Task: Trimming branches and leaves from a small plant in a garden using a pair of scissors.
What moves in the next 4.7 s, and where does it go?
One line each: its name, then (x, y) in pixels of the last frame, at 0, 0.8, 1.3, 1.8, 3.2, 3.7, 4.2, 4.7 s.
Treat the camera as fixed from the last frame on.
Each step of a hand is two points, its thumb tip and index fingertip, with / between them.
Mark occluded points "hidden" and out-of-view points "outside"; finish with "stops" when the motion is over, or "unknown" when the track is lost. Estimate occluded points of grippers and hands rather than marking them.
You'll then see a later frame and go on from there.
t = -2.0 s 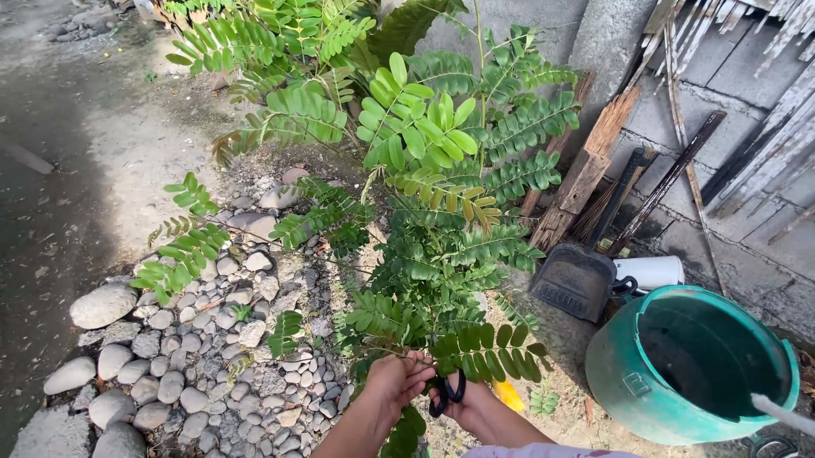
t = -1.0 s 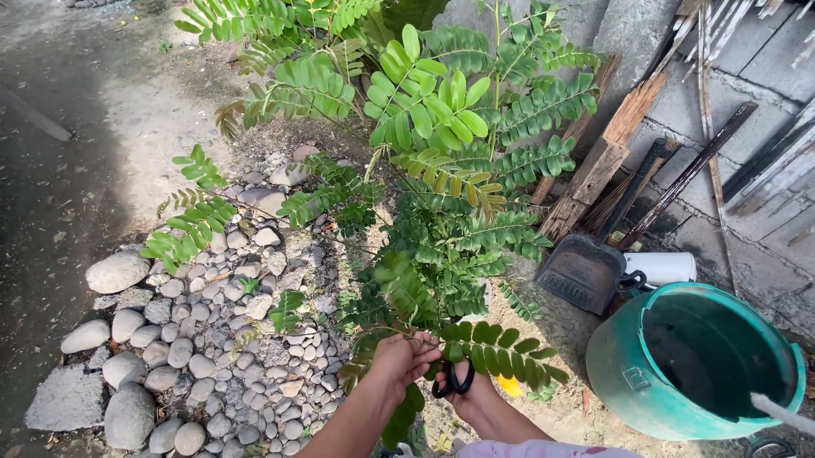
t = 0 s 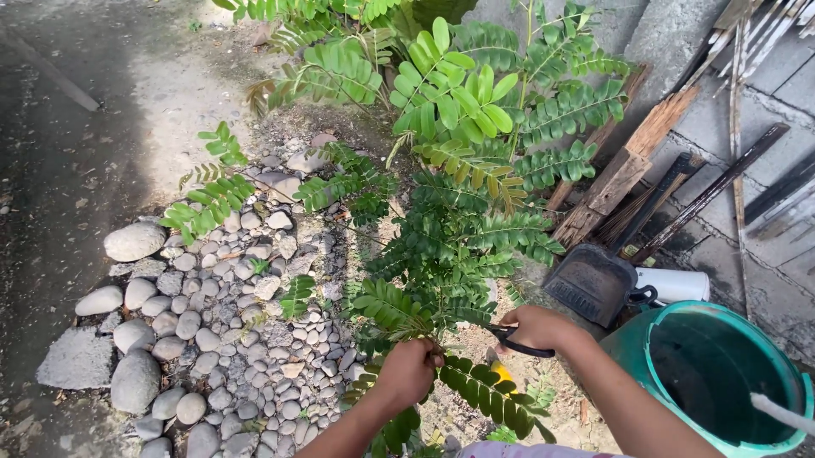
black-handled scissors: (504, 335) (479, 336) (554, 304) (533, 341) (465, 324) (491, 339) (504, 322) (523, 301)
leafy plant branch: (427, 343) (419, 342) (414, 337) (415, 340) (431, 340) (409, 303) (427, 358) (403, 295)
left hand: (431, 359)/(438, 361) (431, 357)/(433, 356) (426, 348)/(425, 347) (420, 351)/(424, 347) (433, 354)/(441, 350) (414, 314)/(412, 315) (421, 381)/(429, 373) (392, 302)/(405, 303)
right hand: (493, 355)/(499, 332) (488, 348)/(474, 329) (534, 292)/(554, 284) (518, 341)/(529, 351) (475, 317)/(471, 311) (477, 328)/(485, 313) (505, 343)/(499, 317) (493, 306)/(490, 286)

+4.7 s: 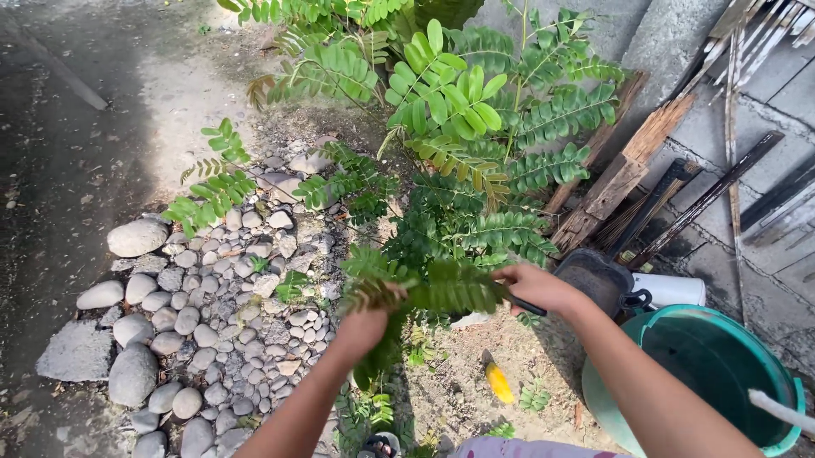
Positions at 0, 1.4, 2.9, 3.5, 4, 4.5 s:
black-handled scissors: (517, 302) (532, 400) (481, 364) (460, 282) (496, 278) (504, 293)
leafy plant branch: (397, 294) (407, 306) (365, 266) (380, 211) (395, 211) (412, 235)
left hand: (386, 301)/(399, 302) (422, 336)/(422, 333) (373, 274)/(377, 277) (389, 216)/(392, 223) (407, 209)/(410, 218) (420, 241)/(423, 247)
right hand: (487, 306)/(485, 286) (525, 399)/(545, 427) (465, 361)/(468, 369) (443, 273)/(448, 274) (479, 270)/(483, 271) (495, 268)/(497, 304)

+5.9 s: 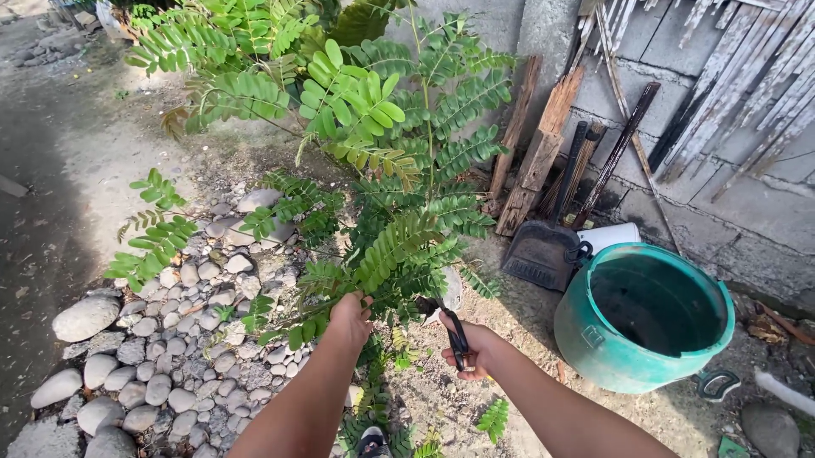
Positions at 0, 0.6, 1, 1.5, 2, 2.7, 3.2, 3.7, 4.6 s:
black-handled scissors: (453, 331) (456, 333) (461, 335) (465, 336) (466, 336) (471, 338) (472, 335) (461, 331) (461, 337)
leafy plant branch: (352, 286) (359, 284) (356, 288) (359, 284) (357, 284) (371, 278) (362, 284) stops
left hand: (359, 292)/(362, 294) (370, 294)/(372, 293) (363, 295)/(369, 295) (360, 291)/(374, 292) (364, 292)/(372, 292) (386, 288)/(382, 278) (374, 288)/(377, 290) (371, 286)/(375, 289) (367, 288)/(375, 286)
right hand: (442, 312)/(450, 342) (444, 314)/(449, 336) (451, 316)/(454, 341) (454, 318)/(456, 343) (458, 322)/(458, 336) (461, 324)/(463, 336) (460, 318)/(464, 337) (448, 317)/(457, 340) (446, 337)/(461, 341)

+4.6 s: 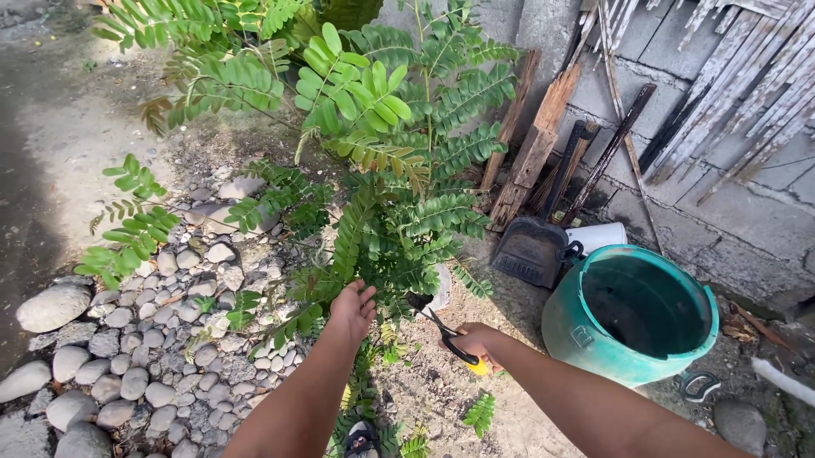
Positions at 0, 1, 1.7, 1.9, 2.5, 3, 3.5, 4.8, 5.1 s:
black-handled scissors: (450, 337) (441, 310) (409, 353) (395, 339) (379, 318) (381, 308) (385, 307) (400, 316) (400, 321)
leafy plant branch: (341, 277) (355, 218) (326, 275) (329, 282) (338, 252) (356, 253) (350, 255) (344, 261) (339, 266)
left hand: (354, 283)/(362, 281) (367, 227)/(357, 225) (340, 278)/(344, 282) (350, 291)/(346, 286) (349, 261)/(361, 260) (375, 261)/(376, 255) (366, 266)/(365, 264) (367, 271)/(365, 271) (362, 278)/(362, 278)
right hand: (435, 338)/(449, 341) (425, 310)/(454, 329) (394, 335)/(405, 361) (382, 332)/(396, 345) (364, 310)/(374, 327) (368, 294)/(376, 310) (372, 296)/(381, 313) (389, 316)/(400, 319) (388, 319)/(397, 324)

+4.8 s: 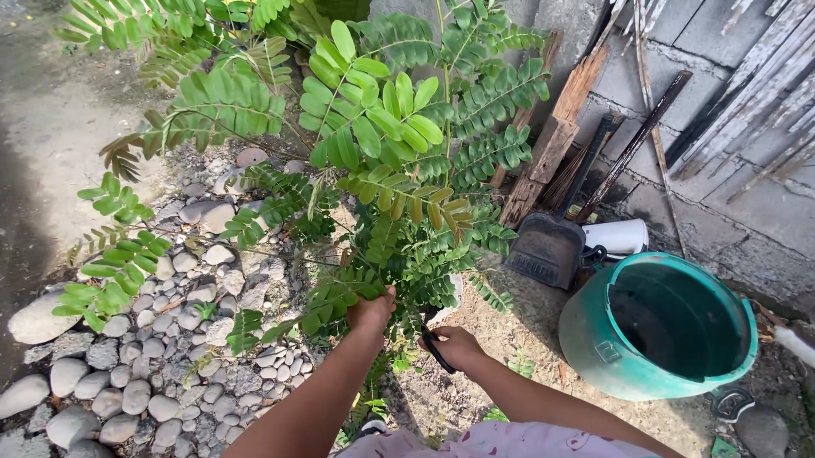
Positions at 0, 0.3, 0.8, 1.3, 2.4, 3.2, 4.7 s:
leafy plant branch: (368, 280) (362, 285) (362, 292) (362, 292) (360, 294) (364, 288) (373, 296)
left hand: (394, 291)/(391, 291) (388, 298)/(388, 298) (388, 306)/(388, 304) (388, 305)/(387, 306) (386, 309)/(387, 309) (392, 303)/(391, 303) (407, 308)/(407, 309)
right hand: (418, 340)/(429, 342) (417, 343)/(425, 346) (417, 346)/(424, 347) (418, 349)/(436, 366) (419, 350)/(442, 363) (424, 356)/(448, 364) (408, 329)/(424, 351)

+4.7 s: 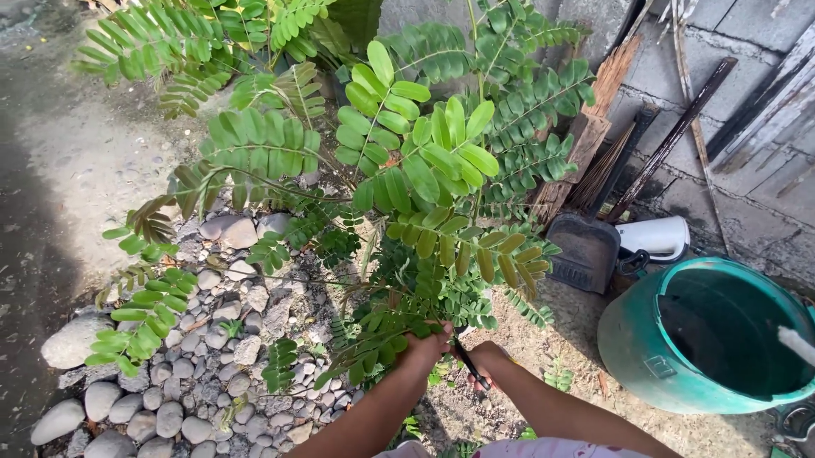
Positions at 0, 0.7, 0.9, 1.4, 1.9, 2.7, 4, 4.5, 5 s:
black-handled scissors: (463, 355) (466, 349) (480, 371) (499, 381) (486, 354) (485, 324) (467, 313) (460, 333) (475, 317)
leafy plant branch: (413, 316) (405, 319) (405, 315) (375, 306) (343, 326) (336, 312) (380, 242) (367, 232) (362, 247)
left hand: (450, 327)/(449, 328) (439, 330)/(439, 330) (435, 325)/(435, 324) (404, 314)/(405, 314) (371, 333)/(376, 327) (361, 318)/(368, 313) (376, 227)/(386, 227) (377, 230)/(386, 235) (381, 232)/(389, 234)
right hand: (449, 348)/(467, 371) (452, 349)/(470, 364) (461, 362)/(478, 382) (480, 373)/(498, 394) (470, 345)/(476, 364) (475, 319)/(480, 335) (455, 317)/(464, 320) (448, 345)/(472, 345) (460, 304)/(469, 321)

